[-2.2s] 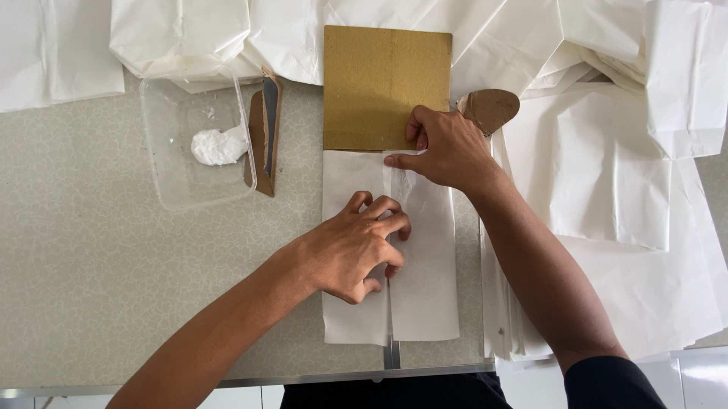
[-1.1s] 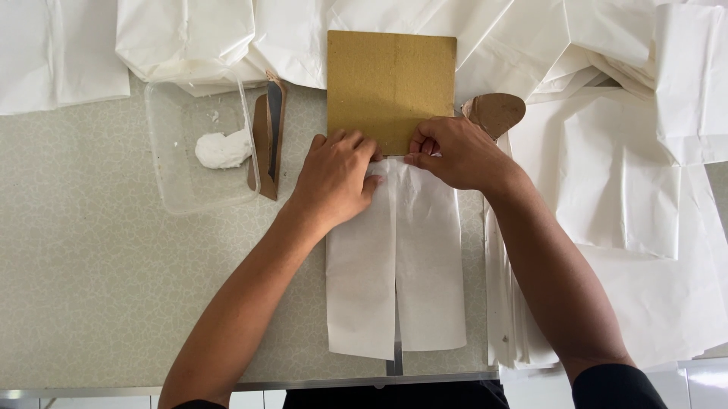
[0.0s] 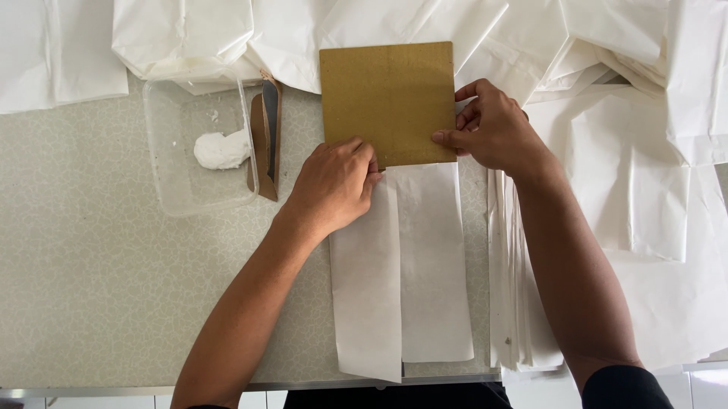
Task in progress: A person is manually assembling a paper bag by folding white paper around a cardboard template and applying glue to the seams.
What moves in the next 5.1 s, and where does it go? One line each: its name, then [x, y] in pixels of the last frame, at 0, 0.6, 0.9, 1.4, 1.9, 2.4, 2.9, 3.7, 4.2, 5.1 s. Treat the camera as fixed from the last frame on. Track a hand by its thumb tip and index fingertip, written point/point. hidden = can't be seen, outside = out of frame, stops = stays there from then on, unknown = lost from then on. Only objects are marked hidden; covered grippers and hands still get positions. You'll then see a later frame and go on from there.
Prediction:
left hand: [372, 175]/[369, 177] [375, 173]/[375, 173] [377, 172]/[376, 174] [378, 172]/[378, 174] [375, 169]/[377, 172] [376, 169]/[378, 170] [373, 170]/[377, 170] [368, 178]/[376, 171] [384, 168]/[395, 168] [380, 165]/[392, 165]
right hand: [442, 139]/[459, 100] [410, 169]/[411, 164] [407, 171]/[413, 165] [404, 173]/[414, 160] [407, 173]/[412, 159] [414, 167]/[418, 158] [410, 168]/[416, 161] [408, 165]/[416, 159] [421, 154]/[427, 152] [448, 161]/[464, 121]

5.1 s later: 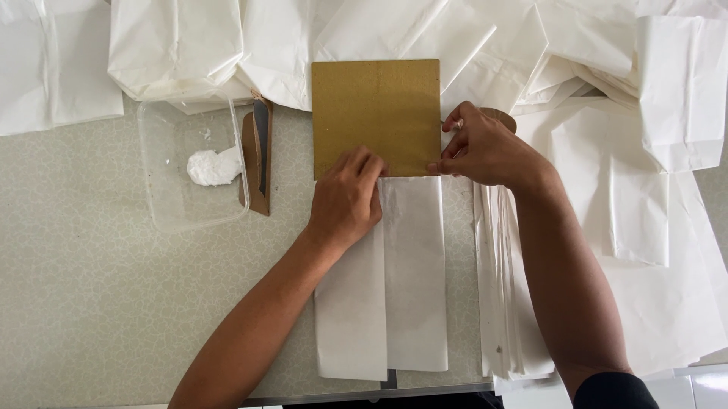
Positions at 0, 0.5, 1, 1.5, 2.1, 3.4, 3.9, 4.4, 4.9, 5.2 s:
golden-brown cardboard template: [377, 119] [370, 111] [366, 112] [362, 108] [363, 107] [366, 104] [369, 106] [366, 104] stops
white paper folded into a bag sleeve: [380, 276] [382, 275] [376, 274] [385, 265] [386, 266] [393, 261] [390, 262] [391, 260] stops
left hand: [370, 178]/[381, 178] [361, 166]/[374, 163] [359, 180]/[374, 169] [367, 192]/[370, 166] [359, 183]/[355, 176] [370, 169]/[364, 173] stops
right hand: [434, 173]/[449, 134] [429, 187]/[432, 121] [419, 183]/[432, 108] [424, 169]/[429, 115] [404, 183]/[401, 161] [410, 170]/[409, 156] [413, 167]/[413, 164] [404, 167]/[406, 165] stops

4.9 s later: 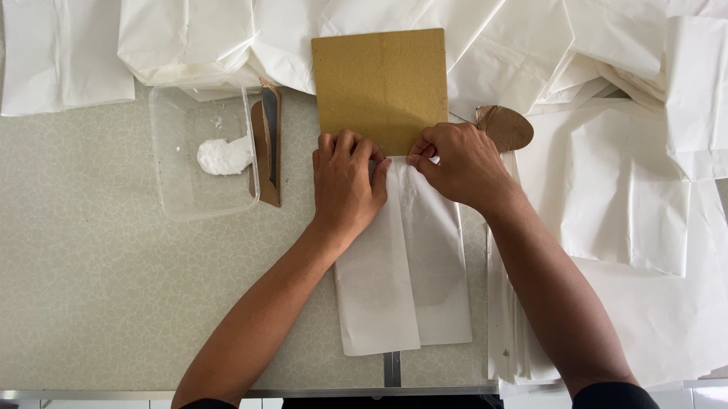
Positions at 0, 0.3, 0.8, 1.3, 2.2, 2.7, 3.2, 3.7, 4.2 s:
golden-brown cardboard template: [380, 94] [381, 92] [385, 92] [391, 84] [390, 81] stops
white paper folded into a bag sleeve: [399, 253] [401, 252] [398, 250] [399, 242] [398, 238] [400, 240] [403, 240] [403, 236] [403, 233]
small rounded brown cardboard scraper: [505, 127] [505, 127] [505, 127] [505, 127] [505, 127] [505, 127] [505, 127] [505, 127] [499, 109]
left hand: [385, 164]/[376, 167] [386, 163]/[377, 166] [388, 169]/[385, 171] [401, 223]/[392, 163] [394, 316]/[416, 191] [398, 337]/[426, 203] [407, 183]/[392, 137] [396, 184]/[392, 131] [389, 171]/[392, 133]
right hand: [416, 162]/[419, 160] [415, 161]/[419, 159] [417, 160]/[419, 156] [420, 155]/[421, 150] [419, 152]/[422, 148] [419, 154]/[420, 147] [418, 154]/[419, 148] [496, 115]/[513, 87] [497, 113]/[506, 104]

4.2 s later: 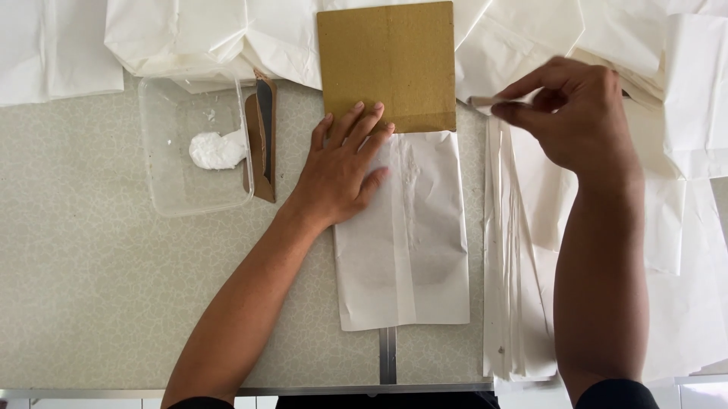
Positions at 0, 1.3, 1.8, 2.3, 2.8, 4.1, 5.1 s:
small rounded brown cardboard scraper: [498, 106] [405, 151] [418, 145] [395, 176] hidden [485, 150] [485, 150]
left hand: [385, 168]/[388, 128] [368, 159]/[381, 129] [367, 158]/[382, 130] [366, 158]/[381, 128] [367, 161]/[382, 128] [375, 161]/[381, 143] [355, 161]/[379, 147]
right hand: [496, 109]/[505, 100] [413, 154]/[408, 165] [425, 152]/[419, 155] [405, 180]/[408, 195] [398, 296]/[389, 299] [350, 375]/[335, 335] [450, 186]/[447, 147]

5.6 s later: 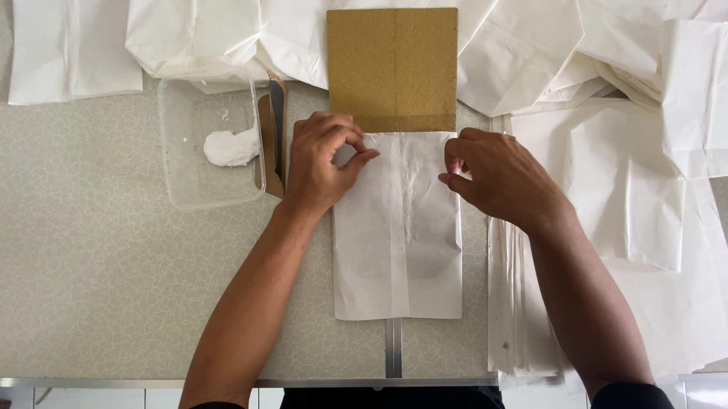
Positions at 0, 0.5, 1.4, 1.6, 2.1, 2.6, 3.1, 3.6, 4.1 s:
golden-brown cardboard template: [392, 70] [393, 71] [408, 45] [396, 67] [407, 102] [398, 103] [290, 26] [388, 296] [413, 338]
white paper folded into a bag sleeve: [397, 225] [397, 226] [427, 241] [435, 257] [397, 274] [383, 277] [436, 186] [553, 131] [394, 170]
left hand: [377, 151]/[362, 153] [375, 141]/[371, 167] [303, 127]/[319, 114] [311, 102]/[304, 67] [338, 108]/[342, 90] [322, 104]/[326, 74] [195, 125]/[216, 69] [298, 178]/[392, 205] [339, 167]/[349, 160]
right hand: [448, 182]/[448, 174] [445, 132]/[473, 175] [476, 127]/[482, 99] [469, 146]/[467, 120] [490, 76]/[463, 84] [489, 10]/[477, 40] [446, 99]/[458, 98] [389, 179]/[414, 160] [332, 273]/[330, 247]

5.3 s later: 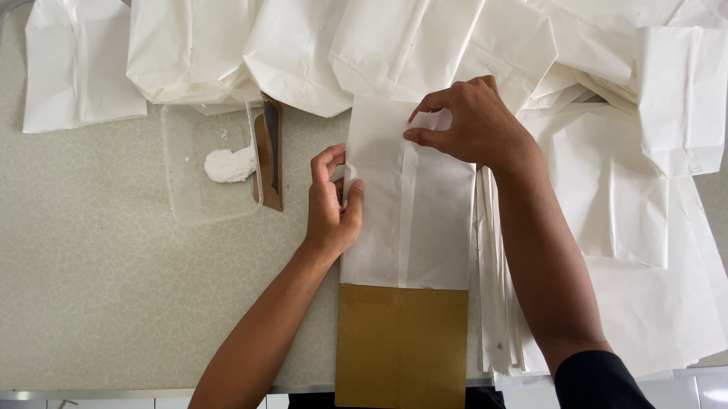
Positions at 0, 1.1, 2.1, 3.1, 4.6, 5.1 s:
white paper folded into a bag sleeve: [408, 193] [408, 192] [409, 201] [392, 215] [389, 215] [392, 225]
small rounded brown cardboard scraper: [470, 159] [470, 159] [470, 159] [458, 154] [393, 154] [335, 123]
left hand: [359, 181]/[344, 149] [350, 183]/[346, 162] [405, 184]/[408, 150] [390, 196]/[384, 168] [388, 201]/[391, 199] [381, 194]/[387, 193]
right hand: [406, 135]/[414, 135] [412, 150]/[429, 99] [445, 159]/[437, 156] [463, 155]/[461, 140] [400, 153]/[397, 131] [357, 125]/[358, 96]

